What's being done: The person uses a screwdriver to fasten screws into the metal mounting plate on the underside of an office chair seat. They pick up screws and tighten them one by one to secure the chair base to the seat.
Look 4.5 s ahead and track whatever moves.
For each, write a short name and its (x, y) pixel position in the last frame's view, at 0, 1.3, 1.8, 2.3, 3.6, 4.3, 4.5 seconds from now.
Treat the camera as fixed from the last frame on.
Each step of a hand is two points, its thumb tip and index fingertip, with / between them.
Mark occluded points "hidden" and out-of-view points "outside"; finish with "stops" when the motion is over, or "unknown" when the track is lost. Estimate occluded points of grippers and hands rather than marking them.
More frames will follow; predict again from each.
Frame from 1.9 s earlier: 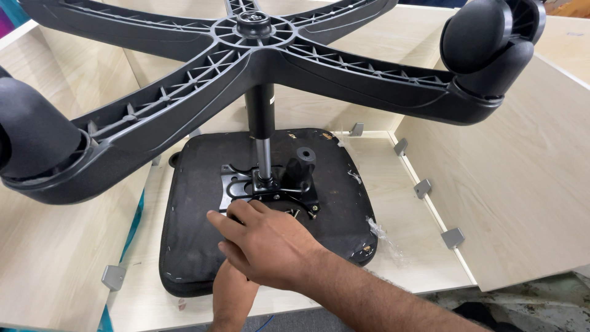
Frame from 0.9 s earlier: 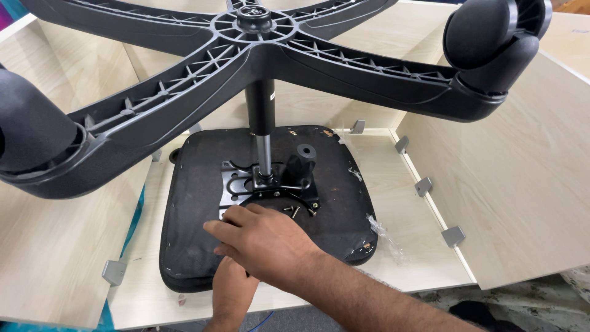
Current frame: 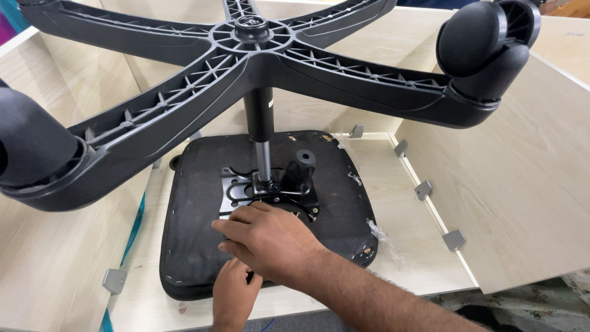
right hand: (225, 249)/(219, 225) (224, 251)/(207, 224) (226, 262)/(221, 237) (230, 249)/(217, 217) (228, 253)/(208, 228) (234, 259)/(223, 224) (237, 252)/(218, 218)

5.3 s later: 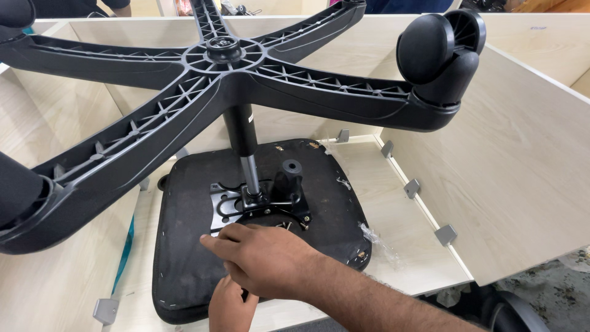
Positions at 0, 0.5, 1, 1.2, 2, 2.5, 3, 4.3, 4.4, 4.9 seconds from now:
left hand: (258, 283)/(249, 282) (258, 286)/(252, 275) (257, 287)/(249, 287) (255, 286)/(247, 288) (255, 289)/(250, 286) (257, 288)/(248, 279) (258, 287)/(249, 287) (261, 286)/(249, 268) (260, 288)/(252, 273) (259, 286)/(251, 285)
right hand: (226, 261)/(204, 239) (221, 267)/(199, 245) (228, 267)/(199, 241) (230, 275)/(228, 245) (242, 270)/(212, 250) (239, 276)/(204, 253) (220, 268)/(203, 241) (242, 272)/(216, 237) (242, 273)/(209, 229) (221, 276)/(221, 250)

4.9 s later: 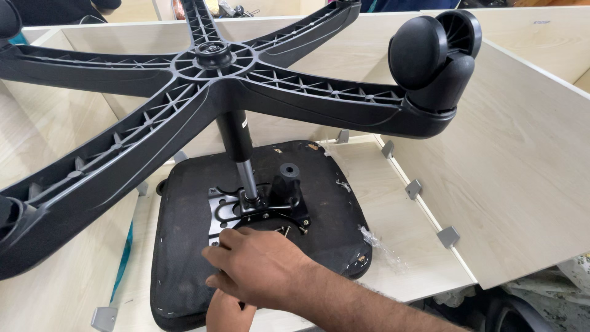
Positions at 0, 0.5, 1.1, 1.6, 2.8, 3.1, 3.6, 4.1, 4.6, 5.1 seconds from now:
left hand: (258, 290)/(250, 289) (256, 295)/(249, 292) (258, 294)/(246, 299) (258, 293)/(248, 285) (259, 287)/(249, 272) (260, 290)/(251, 289) (260, 289)/(247, 278) (259, 290)/(247, 282) (259, 297)/(246, 306) (257, 292)/(245, 294)
right hand: (215, 284)/(216, 258) (228, 280)/(231, 256) (229, 274)/(216, 242) (219, 287)/(218, 255) (223, 276)/(203, 247) (225, 270)/(201, 246) (223, 278)/(212, 254) (222, 280)/(212, 256) (219, 288)/(210, 259) (224, 280)/(214, 255)

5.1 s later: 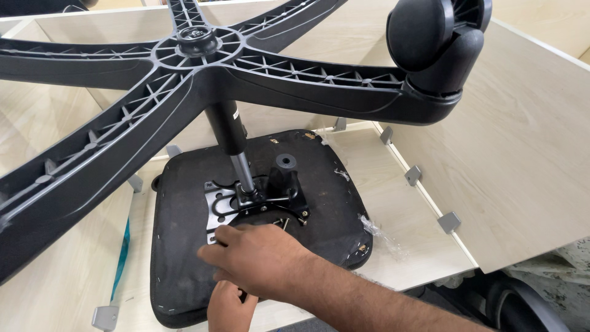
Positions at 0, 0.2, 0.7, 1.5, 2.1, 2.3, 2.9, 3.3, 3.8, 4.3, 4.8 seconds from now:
right hand: (221, 278)/(210, 253) (231, 276)/(200, 248) (233, 277)/(200, 253) (225, 278)/(209, 251) (231, 278)/(232, 250) (231, 275)/(227, 251) (234, 271)/(219, 238) (233, 275)/(229, 250) (226, 275)/(215, 252) (238, 283)/(206, 259) (231, 265)/(210, 243)

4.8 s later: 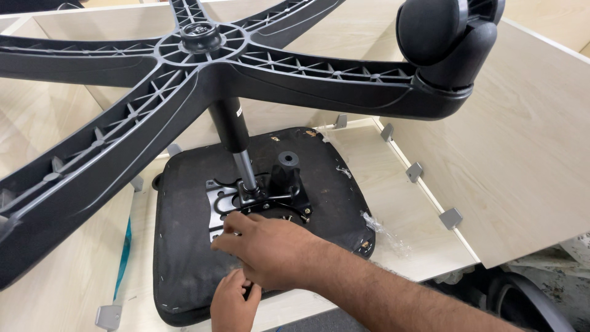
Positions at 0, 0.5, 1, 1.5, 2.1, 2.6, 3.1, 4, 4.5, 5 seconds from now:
right hand: (233, 263)/(211, 241) (245, 273)/(222, 241) (240, 267)/(247, 244) (233, 268)/(241, 245) (248, 266)/(247, 247) (236, 278)/(238, 246) (244, 269)/(233, 249) (232, 269)/(250, 253) (228, 273)/(252, 255) (230, 276)/(254, 261)

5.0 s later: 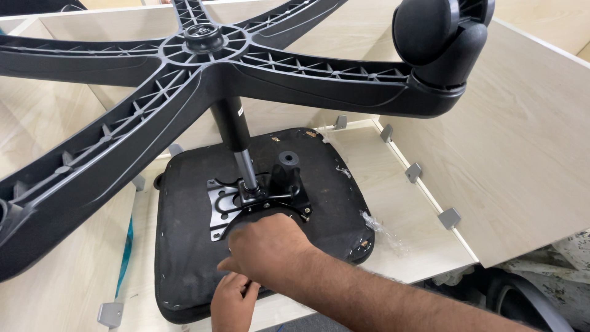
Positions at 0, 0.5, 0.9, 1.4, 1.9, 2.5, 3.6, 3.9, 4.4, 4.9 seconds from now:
black-handled screwdriver: hidden hidden (251, 267) hidden hidden (274, 231) (352, 211) (355, 203) (362, 198) (365, 201)
metal screw: hidden hidden hidden hidden hidden (232, 243) (237, 248) (220, 246) (313, 264) (315, 257)
left hand: (258, 282)/(252, 283) (259, 280)/(253, 283) (257, 279)/(256, 273) (260, 278)/(254, 279) (258, 279)/(253, 274) (248, 281)/(251, 270) (237, 255)/(231, 251) (219, 252)/(215, 251) (313, 267)/(312, 262) (315, 257)/(313, 252)
right hand: (234, 272)/(258, 258) (247, 265)/(260, 246) (239, 264)/(250, 243) (228, 278)/(245, 251) (250, 270)/(245, 247) (279, 231)/(289, 214) (374, 207)/(375, 214) (381, 201)/(382, 208) (389, 196)/(390, 204) (393, 200)/(393, 208)

